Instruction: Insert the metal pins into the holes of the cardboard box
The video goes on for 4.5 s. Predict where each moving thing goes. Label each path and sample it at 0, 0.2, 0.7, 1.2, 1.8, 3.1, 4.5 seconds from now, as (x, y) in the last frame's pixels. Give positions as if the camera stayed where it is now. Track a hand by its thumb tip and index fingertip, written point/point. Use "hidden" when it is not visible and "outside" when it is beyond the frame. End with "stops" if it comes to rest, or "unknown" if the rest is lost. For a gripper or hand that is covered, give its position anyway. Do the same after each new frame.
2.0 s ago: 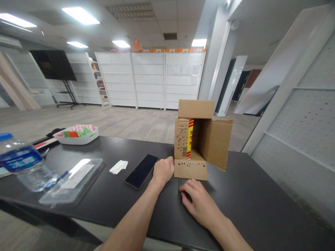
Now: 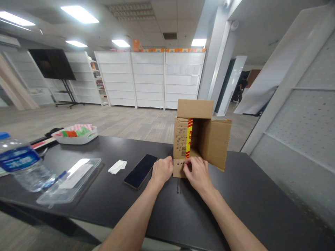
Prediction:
thin dark metal pin: (185, 164) (185, 163) (187, 164) (187, 174) (185, 184) stops
right hand: (187, 164)/(187, 165) (187, 165)/(187, 166) (191, 167)/(189, 167) (192, 181)/(188, 183) (190, 193)/(186, 197) (188, 194)/(184, 195) (188, 165)/(187, 165)

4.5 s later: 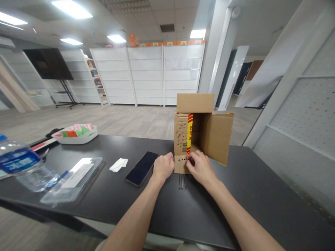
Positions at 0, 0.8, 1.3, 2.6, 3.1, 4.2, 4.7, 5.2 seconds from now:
thin dark metal pin: (187, 159) (188, 158) (190, 158) (188, 180) stops
right hand: (189, 161)/(188, 161) (189, 160)/(189, 161) (193, 161)/(192, 160) (194, 191)/(189, 193) (194, 190)/(190, 193) (193, 190)/(191, 193) (193, 164)/(192, 165) (191, 161)/(190, 161)

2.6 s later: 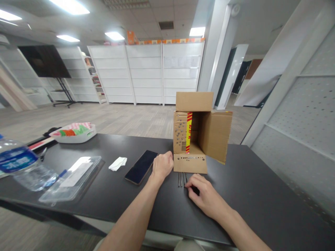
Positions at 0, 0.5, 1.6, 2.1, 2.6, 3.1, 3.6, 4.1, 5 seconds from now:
thin dark metal pin: hidden hidden hidden (189, 159) (188, 157) (188, 156) (188, 155) (189, 157) (189, 179)
right hand: (192, 188)/(188, 191) (193, 188)/(188, 191) (192, 188)/(190, 190) (192, 162)/(191, 164) (190, 160)/(189, 160) (190, 159)/(190, 159) (191, 158)/(190, 159) (192, 160)/(189, 160) (195, 189)/(190, 190)

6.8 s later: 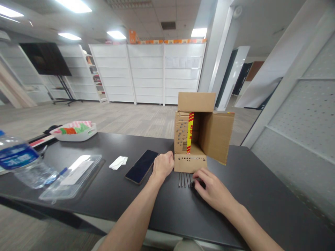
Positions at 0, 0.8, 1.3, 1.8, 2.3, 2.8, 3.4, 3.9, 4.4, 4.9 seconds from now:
thin dark metal pin: hidden (190, 158) (190, 157) (191, 155) (196, 168) (194, 180) stops
right hand: (198, 181)/(194, 181) (193, 161)/(191, 160) (193, 159)/(192, 159) (194, 158)/(192, 157) (200, 175)/(197, 176) (201, 188)/(198, 190) stops

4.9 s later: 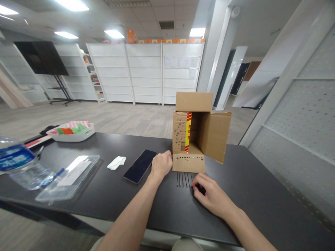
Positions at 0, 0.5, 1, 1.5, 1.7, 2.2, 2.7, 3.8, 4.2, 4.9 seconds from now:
thin dark metal pin: hidden hidden (191, 159) (190, 157) (190, 157) (193, 157) (195, 181) stops
right hand: (197, 188)/(194, 190) (197, 182)/(194, 184) (194, 162)/(191, 159) (192, 159)/(192, 159) (192, 158)/(192, 159) (196, 159)/(196, 159) (200, 187)/(197, 190) stops

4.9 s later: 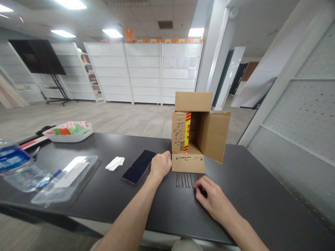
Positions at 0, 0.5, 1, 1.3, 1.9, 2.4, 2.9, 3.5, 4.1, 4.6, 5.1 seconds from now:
thin dark metal pin: hidden hidden hidden hidden (192, 158) (191, 156) (190, 156) (199, 168) (199, 181) stops
right hand: (200, 189)/(197, 192) (199, 189)/(197, 192) (199, 188)/(196, 190) (201, 177)/(198, 175) (194, 159)/(193, 159) (194, 158)/(193, 159) (193, 158)/(192, 157) (204, 175)/(202, 177) (204, 190)/(200, 192) (203, 189)/(199, 191) (202, 187)/(199, 190)

